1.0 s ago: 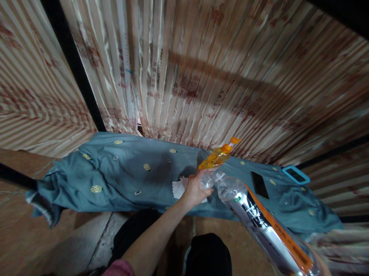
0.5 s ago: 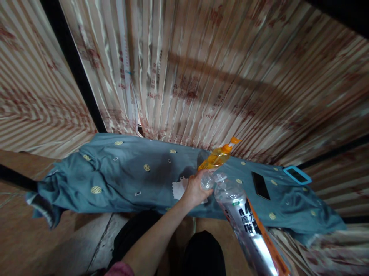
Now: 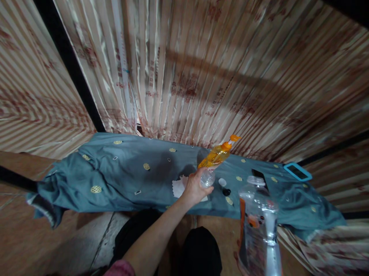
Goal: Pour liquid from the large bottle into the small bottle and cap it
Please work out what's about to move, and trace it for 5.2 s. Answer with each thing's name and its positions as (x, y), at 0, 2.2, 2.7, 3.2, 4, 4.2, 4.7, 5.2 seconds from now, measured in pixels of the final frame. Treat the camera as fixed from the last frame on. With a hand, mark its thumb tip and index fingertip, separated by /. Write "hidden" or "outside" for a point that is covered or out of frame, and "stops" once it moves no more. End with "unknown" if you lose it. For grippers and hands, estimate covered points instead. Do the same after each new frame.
large clear bottle with silver and orange label: (259, 228) (155, 139) (153, 148) (151, 157) (147, 156) stops
small clear bottle with pink label: (207, 179) (209, 181) (209, 185) (211, 189) (207, 180) (206, 177) (204, 179) (203, 178)
black bottle cap: (227, 192) (227, 192) (227, 192) (227, 192) (227, 192) (227, 192) (228, 191) (223, 174)
left hand: (212, 188)/(209, 169) (212, 191)/(209, 172) (213, 194)/(209, 174) (215, 198)/(212, 178) (212, 188)/(207, 171) (210, 186)/(206, 169) (210, 186)/(207, 170) (207, 186)/(206, 171)
right hand: (256, 252)/(250, 232) (145, 154)/(144, 155) (147, 161)/(152, 159) (146, 168)/(154, 163) (219, 223)/(222, 212) (227, 197)/(235, 192) (223, 191)/(227, 190) (221, 180)/(220, 169)

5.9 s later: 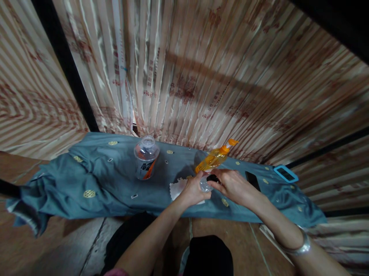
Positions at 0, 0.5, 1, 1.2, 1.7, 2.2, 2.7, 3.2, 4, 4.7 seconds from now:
small clear bottle with pink label: (204, 186) (205, 185) (205, 185) (205, 185) (205, 185) (205, 184) (202, 185) (201, 181) (199, 180) (197, 182)
black bottle cap: (212, 179) (213, 178) (213, 180) (213, 179) (213, 180) (212, 178) (212, 176) (209, 173) (205, 173) (204, 171)
white tissue: (178, 189) (178, 189) (178, 189) (178, 189) (178, 189) (178, 189) (178, 189) (177, 189) (226, 196) (206, 175)
left hand: (209, 193)/(210, 175) (210, 193)/(210, 175) (210, 193)/(210, 176) (210, 193)/(211, 176) (209, 193)/(209, 176) (209, 193)/(209, 175) (211, 195)/(206, 172) (206, 189)/(202, 170) (203, 188)/(201, 170) (200, 189)/(198, 171)
right hand: (209, 183)/(209, 177) (209, 181)/(213, 175) (210, 182)/(209, 177) (208, 183)/(208, 174) (209, 183)/(206, 176) (210, 182)/(208, 176) (209, 179)/(210, 172) (195, 192)/(199, 186) (226, 193)/(221, 187) (199, 177)/(200, 170)

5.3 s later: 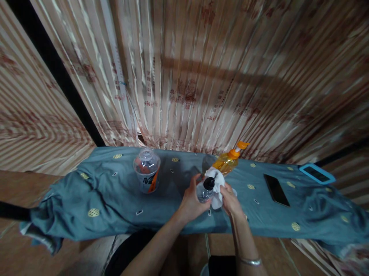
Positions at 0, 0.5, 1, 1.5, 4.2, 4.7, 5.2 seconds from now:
small clear bottle with pink label: (204, 192) (206, 194) (206, 192) (207, 195) (200, 196) (196, 196) (193, 183)
black bottle cap: (209, 183) (211, 187) (212, 185) (214, 187) (204, 187) (199, 180) (196, 170)
white tissue: (208, 179) (205, 175) (221, 194) (222, 189) (213, 190) (204, 212) (200, 207)
left hand: (211, 201)/(202, 176) (211, 204)/(197, 172) (212, 196)/(200, 173) (212, 204)/(201, 175) (208, 210)/(195, 177) (203, 202)/(196, 182) (202, 188)/(191, 171)

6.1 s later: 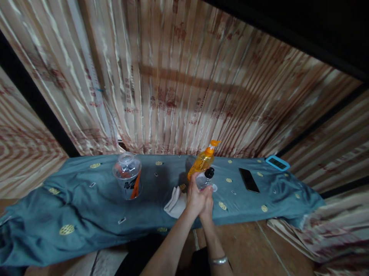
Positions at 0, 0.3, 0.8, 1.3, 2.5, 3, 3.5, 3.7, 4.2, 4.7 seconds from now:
large clear bottle with silver and orange label: (129, 177) (129, 177) (129, 177) (129, 177) (129, 177) (129, 177) (131, 173) (134, 174) (136, 185) (135, 187)
white bottle cap: (214, 188) (214, 188) (214, 188) (214, 188) (213, 188) (209, 226) (176, 204) (158, 191) (140, 177) (140, 178)
white tissue: (176, 202) (176, 202) (176, 202) (184, 212) (177, 209) stops
left hand: (208, 187)/(201, 174) (211, 190)/(205, 174) (196, 198)/(197, 179) (182, 201)/(191, 202) (136, 215)/(133, 206) (135, 210)/(109, 198) (140, 183)/(115, 168) (139, 186)/(123, 169) (138, 197)/(126, 176) (137, 198)/(127, 177)
right hand: (198, 189)/(201, 188) (201, 190)/(203, 189) (196, 192)/(205, 187) (197, 188)/(204, 184) (209, 187)/(213, 184) (204, 226)/(208, 218) unknown

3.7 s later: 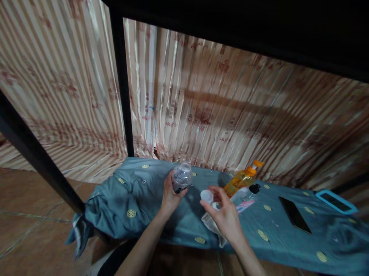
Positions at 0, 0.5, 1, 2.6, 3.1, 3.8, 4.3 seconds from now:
large clear bottle with silver and orange label: (181, 178) (184, 188) (183, 189) (178, 182) (173, 179) (170, 178) (170, 179)
white bottle cap: (207, 197) (195, 181) (194, 181) (186, 172) (179, 168) (175, 166) (174, 167)
white tissue: (211, 223) (211, 223) (211, 223) (211, 223) (211, 204) (184, 208) (207, 183)
left hand: (185, 190)/(174, 172) (184, 199)/(177, 178) (185, 200)/(179, 179) (182, 194)/(172, 175) (178, 189)/(167, 172) (175, 189)/(164, 172) (175, 190)/(164, 172)
right hand: (203, 203)/(209, 190) (195, 189)/(196, 174) (191, 186)/(192, 180) (193, 181)/(196, 169) (207, 209)/(211, 201) (182, 222)/(180, 209) (199, 186)/(203, 180)

